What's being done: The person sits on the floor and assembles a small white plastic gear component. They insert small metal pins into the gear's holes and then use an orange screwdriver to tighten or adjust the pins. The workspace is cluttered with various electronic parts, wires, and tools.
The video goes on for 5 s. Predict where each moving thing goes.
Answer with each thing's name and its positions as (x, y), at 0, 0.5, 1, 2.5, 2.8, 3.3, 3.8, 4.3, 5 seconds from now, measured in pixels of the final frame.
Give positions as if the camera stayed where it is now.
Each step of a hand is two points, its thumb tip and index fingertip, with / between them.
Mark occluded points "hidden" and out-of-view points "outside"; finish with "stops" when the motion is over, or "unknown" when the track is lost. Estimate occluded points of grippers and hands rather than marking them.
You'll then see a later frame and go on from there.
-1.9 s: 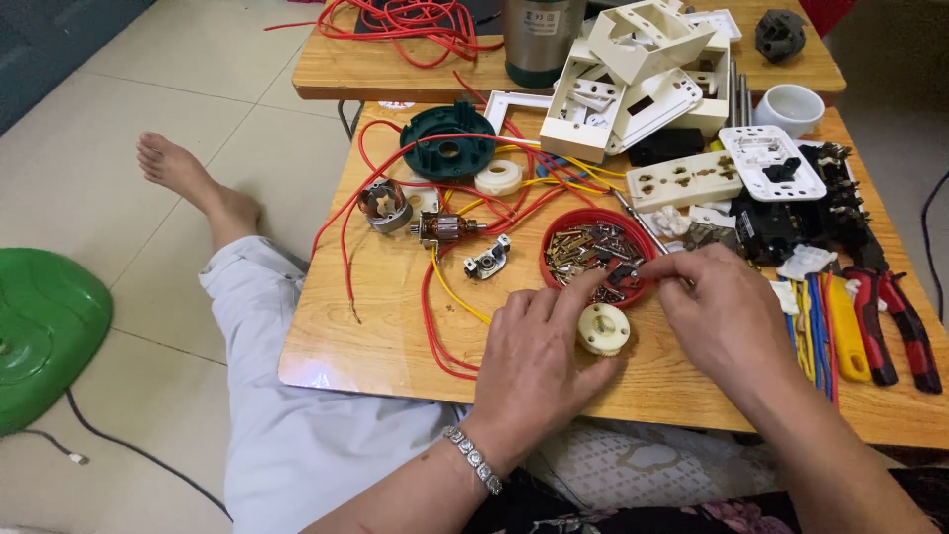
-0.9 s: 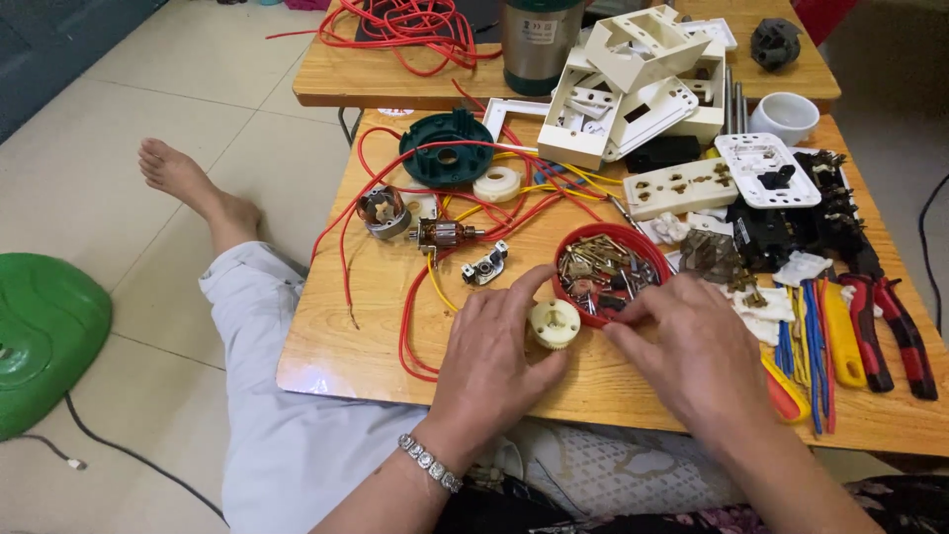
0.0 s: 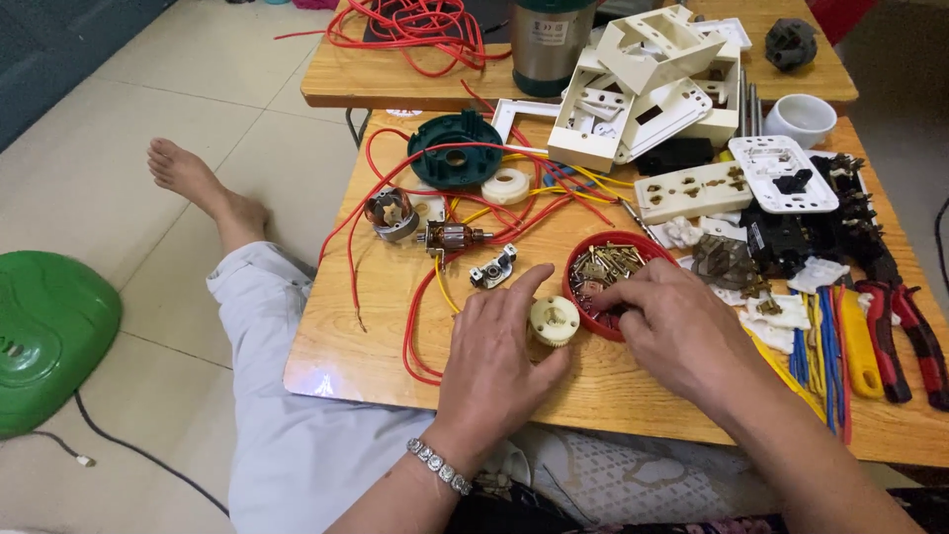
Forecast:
right hand: (632, 312)/(601, 307) (627, 306)/(593, 295) (620, 316)/(586, 307) (624, 312)/(599, 310) (630, 310)/(608, 315) (631, 307)/(596, 298) (630, 306)/(593, 297) (620, 313)/(583, 296) (636, 308)/(602, 293)

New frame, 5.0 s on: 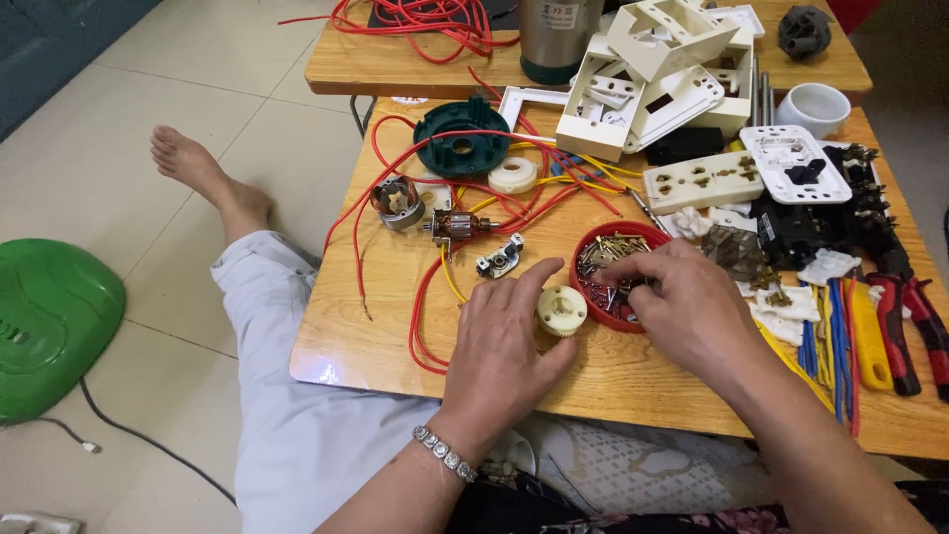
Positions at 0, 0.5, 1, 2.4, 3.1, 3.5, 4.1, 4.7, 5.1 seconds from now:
right hand: (644, 299)/(610, 284) (641, 300)/(606, 301) (647, 298)/(620, 283) (637, 301)/(621, 295) (622, 304)/(613, 293) (621, 305)/(611, 290) (629, 299)/(608, 293) (649, 290)/(633, 287) (637, 289)/(609, 286)

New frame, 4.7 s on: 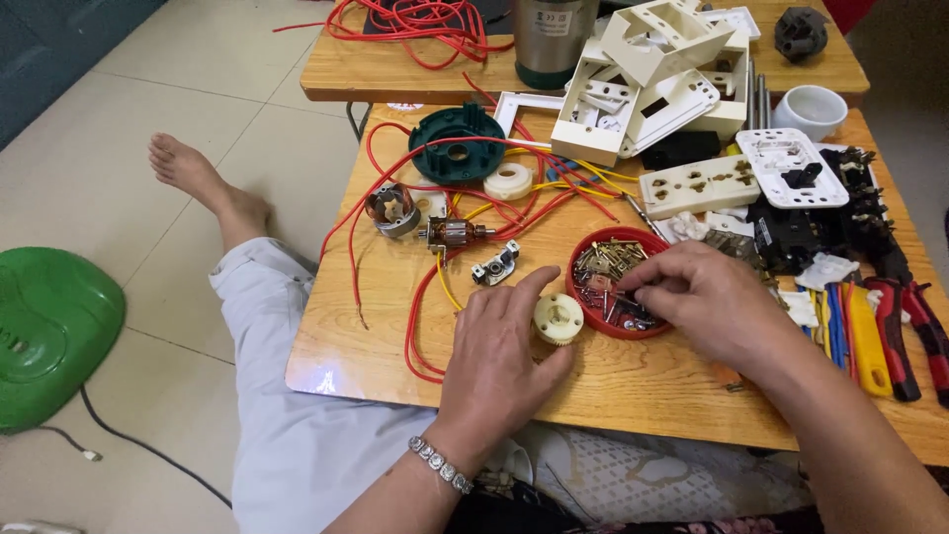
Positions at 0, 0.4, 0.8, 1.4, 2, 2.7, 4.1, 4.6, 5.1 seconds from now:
right hand: (645, 297)/(629, 294) (633, 296)/(605, 293) (633, 296)/(609, 285) (615, 307)/(605, 298) (606, 297)/(605, 295) (600, 301)/(612, 299) (568, 304)/(564, 300) (566, 304)/(558, 295) (582, 308)/(575, 295)

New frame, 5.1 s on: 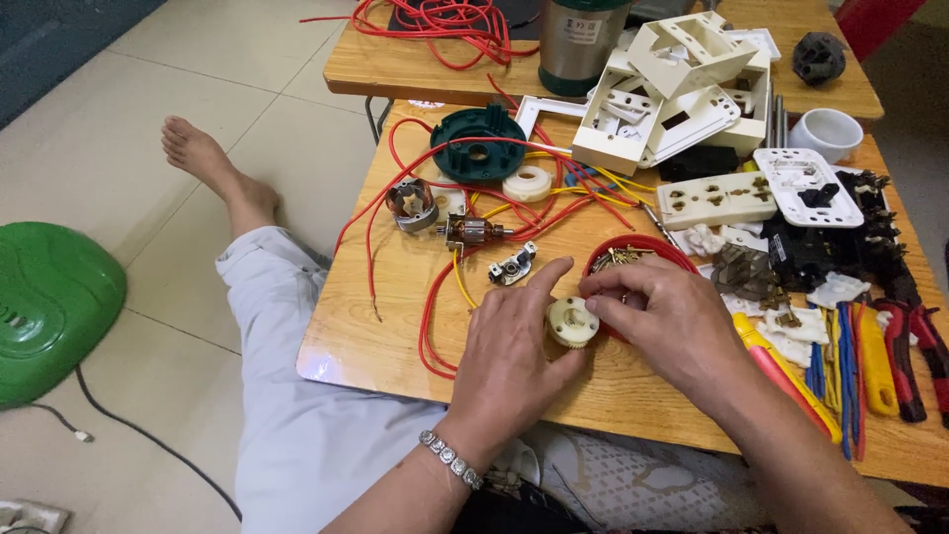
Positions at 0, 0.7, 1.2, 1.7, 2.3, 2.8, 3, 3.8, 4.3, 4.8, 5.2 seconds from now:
small metal pin: (584, 304) (622, 305) hidden hidden hidden hidden hidden hidden hidden hidden hidden
right hand: (596, 310)/(589, 297) (636, 295)/(629, 288) (616, 309)/(604, 302) (603, 308)/(602, 301) (606, 308)/(605, 305) (606, 306)/(607, 303) (605, 305)/(607, 304) (615, 291)/(619, 289) (624, 292)/(627, 291) stops

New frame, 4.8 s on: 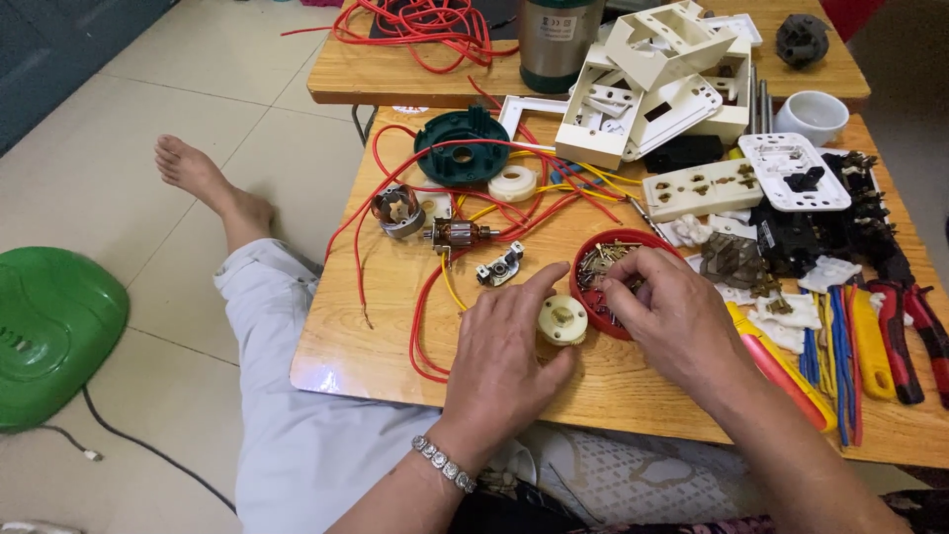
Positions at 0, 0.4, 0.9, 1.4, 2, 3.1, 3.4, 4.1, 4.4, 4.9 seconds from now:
small metal pin: (598, 286) (601, 287) (601, 288) (600, 288) (600, 289) (588, 299) (580, 301) stops
right hand: (615, 291)/(619, 290) (617, 290)/(619, 291) (616, 293)/(618, 294) (615, 294)/(616, 294) (615, 295)/(616, 297) (600, 305)/(605, 306) (593, 307)/(595, 310) (594, 298)/(597, 303) (588, 309)/(594, 308) (590, 297)/(591, 300)

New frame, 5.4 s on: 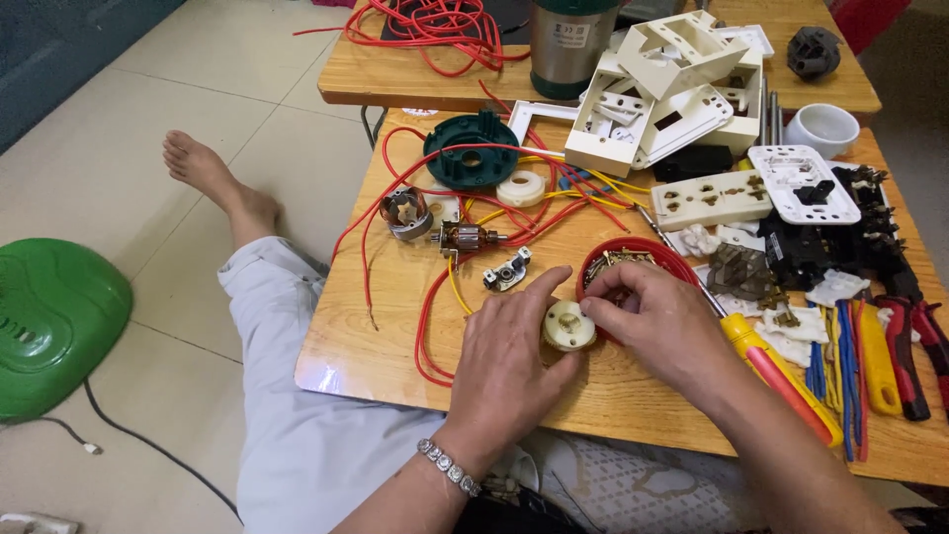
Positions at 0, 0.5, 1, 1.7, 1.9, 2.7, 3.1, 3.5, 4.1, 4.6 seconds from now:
small metal pin: hidden hidden hidden hidden hidden (605, 297) (606, 297) (608, 312) (588, 336) (587, 334)
right hand: (591, 309)/(593, 308) (596, 307)/(598, 304) (613, 295)/(618, 296) (609, 320)/(604, 312) (608, 319)/(605, 313) (615, 298)/(616, 296) (615, 298)/(619, 300) (619, 315)/(619, 316) (602, 338)/(599, 337) (601, 334)/(594, 333)

